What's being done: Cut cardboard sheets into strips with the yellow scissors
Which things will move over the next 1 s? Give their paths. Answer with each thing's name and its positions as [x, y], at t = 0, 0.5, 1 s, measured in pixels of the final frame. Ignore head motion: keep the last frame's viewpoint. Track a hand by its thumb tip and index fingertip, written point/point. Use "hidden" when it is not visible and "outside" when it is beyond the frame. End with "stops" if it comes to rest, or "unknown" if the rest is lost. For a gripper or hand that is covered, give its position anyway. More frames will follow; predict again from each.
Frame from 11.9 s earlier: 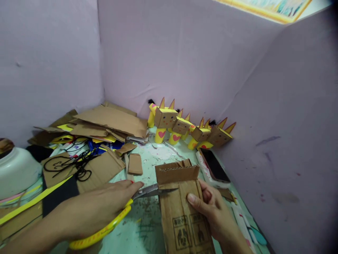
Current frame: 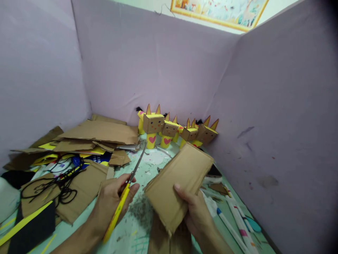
yellow and red scissors: [128, 185] [131, 205] [131, 213]
plain cardboard sheet with white label: [178, 185] [201, 176] [197, 179]
left hand: [137, 186]/[134, 185] [126, 208]/[138, 187] [131, 214]/[143, 194]
right hand: [177, 186]/[178, 174] [197, 176]/[200, 169] [190, 183]/[195, 171]

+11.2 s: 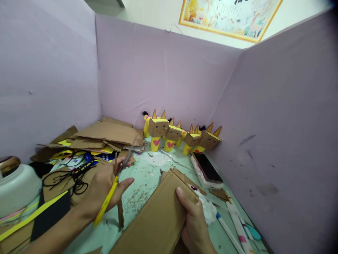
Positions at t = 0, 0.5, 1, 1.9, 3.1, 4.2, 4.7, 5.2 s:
yellow and red scissors: [116, 180] [115, 153] [131, 168] [155, 190] [136, 167] [105, 165] [122, 180] [144, 196]
plain cardboard sheet with white label: [156, 220] [160, 214] [166, 204] [172, 205] [172, 201] [154, 193] [176, 172] [199, 177]
thin cardboard strip: [120, 206] [118, 198] [84, 195] stops
left hand: [131, 178]/[129, 163] [132, 159]/[122, 131] unknown
right hand: [180, 187]/[180, 174] [190, 185]/[188, 173] [191, 183]/[189, 169] [190, 191]/[183, 180] [189, 181]/[185, 172] [195, 180]/[172, 182] [180, 188]/[180, 174] [187, 182]/[190, 174]

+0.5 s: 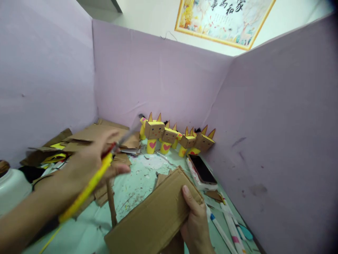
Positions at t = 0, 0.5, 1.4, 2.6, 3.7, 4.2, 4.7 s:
yellow and red scissors: [110, 157] [125, 171] [149, 193] [131, 170] [99, 168] [117, 184] [138, 199]
plain cardboard sheet with white label: [154, 217] [160, 207] [166, 208] [166, 203] [148, 196] [171, 175] [193, 179]
thin cardboard strip: [111, 201] [76, 199] stops
right hand: [184, 187]/[183, 175] [185, 185]/[184, 172] [184, 193]/[178, 182] [183, 183]/[180, 175] [188, 182]/[166, 184] [175, 190]/[174, 177] [181, 185]/[185, 176]

